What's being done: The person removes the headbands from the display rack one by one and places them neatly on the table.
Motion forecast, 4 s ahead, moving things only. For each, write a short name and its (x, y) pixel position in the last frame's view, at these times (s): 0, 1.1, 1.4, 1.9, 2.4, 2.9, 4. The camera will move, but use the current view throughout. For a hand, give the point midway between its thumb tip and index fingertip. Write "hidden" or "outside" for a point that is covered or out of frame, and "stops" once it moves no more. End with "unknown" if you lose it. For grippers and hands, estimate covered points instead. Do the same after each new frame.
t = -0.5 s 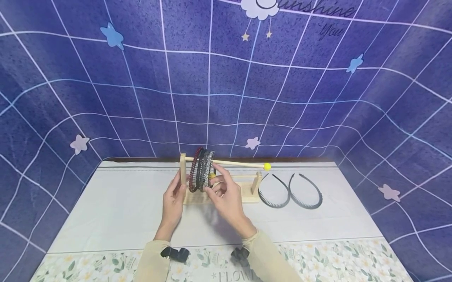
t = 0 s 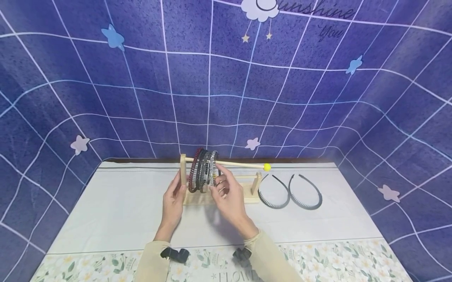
silver rhinestone headband: (213, 169) (224, 165) (226, 164) (229, 164) (235, 163) (247, 160) (269, 157)
right hand: (208, 176) (219, 173) (220, 172) (223, 173) (231, 171) (245, 167) (269, 164)

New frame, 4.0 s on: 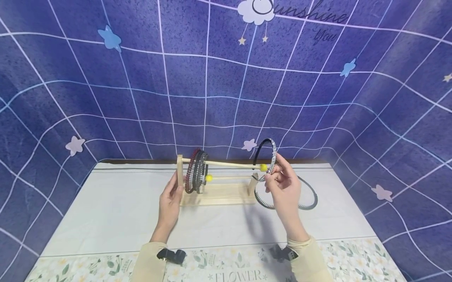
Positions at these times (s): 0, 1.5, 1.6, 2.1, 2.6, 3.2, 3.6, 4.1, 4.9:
silver rhinestone headband: (266, 157) (291, 168) (293, 169) (302, 170) (310, 172) (321, 176) (327, 181) (329, 182) (335, 184)
right hand: (265, 165) (292, 170) (294, 171) (302, 177) (307, 183) (322, 188) (324, 194) (329, 199) (334, 201)

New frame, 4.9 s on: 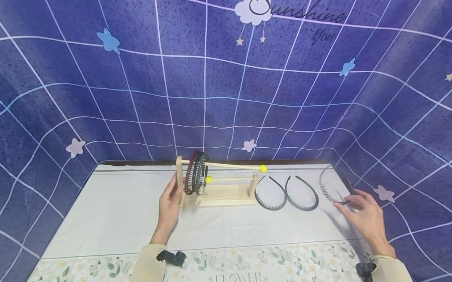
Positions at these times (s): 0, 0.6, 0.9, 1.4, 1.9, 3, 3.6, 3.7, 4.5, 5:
silver rhinestone headband: (336, 185) (336, 188) (334, 190) (334, 192) stops
right hand: (335, 202) (337, 205) (336, 207) (337, 205) (335, 207) (330, 193) (314, 183) (309, 184) (271, 189) (242, 197)

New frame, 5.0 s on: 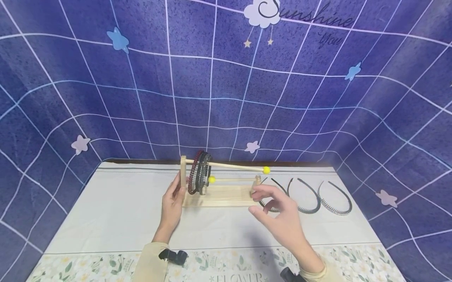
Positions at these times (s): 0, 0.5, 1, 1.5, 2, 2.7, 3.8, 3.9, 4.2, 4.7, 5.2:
dark gray toothed headband: (204, 173) (204, 173) (204, 173) (204, 173) (204, 173) (204, 171) (210, 166) (212, 165) (214, 164) (220, 162) (227, 159)
right hand: (246, 198) (226, 197) (217, 188) (215, 183) (205, 175) (199, 173) (204, 170) (205, 169) (209, 168) (215, 167) (222, 166)

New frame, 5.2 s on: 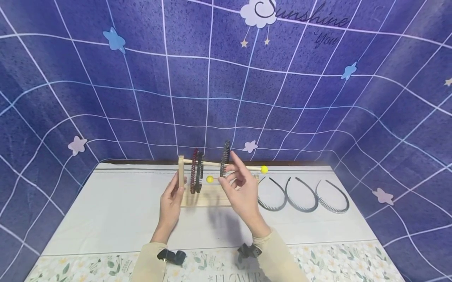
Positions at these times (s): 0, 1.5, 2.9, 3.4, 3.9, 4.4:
dark gray toothed headband: (225, 159) (262, 157) (280, 167) (287, 174) (294, 180) (292, 188)
right hand: (220, 165) (256, 164) (278, 179) (289, 187) (291, 192) (293, 204)

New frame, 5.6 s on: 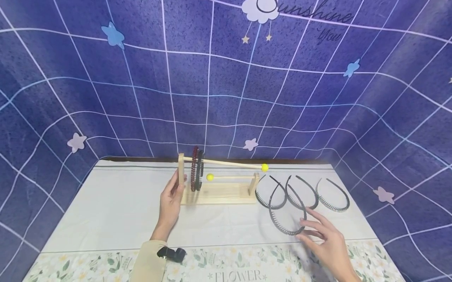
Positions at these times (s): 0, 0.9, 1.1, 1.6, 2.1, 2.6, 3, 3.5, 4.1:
dark gray toothed headband: (287, 211) (283, 232) (282, 235) stops
right hand: (294, 231) (291, 251) (291, 253) (289, 253) (288, 253) (289, 247) (288, 236) (278, 225) (258, 212)

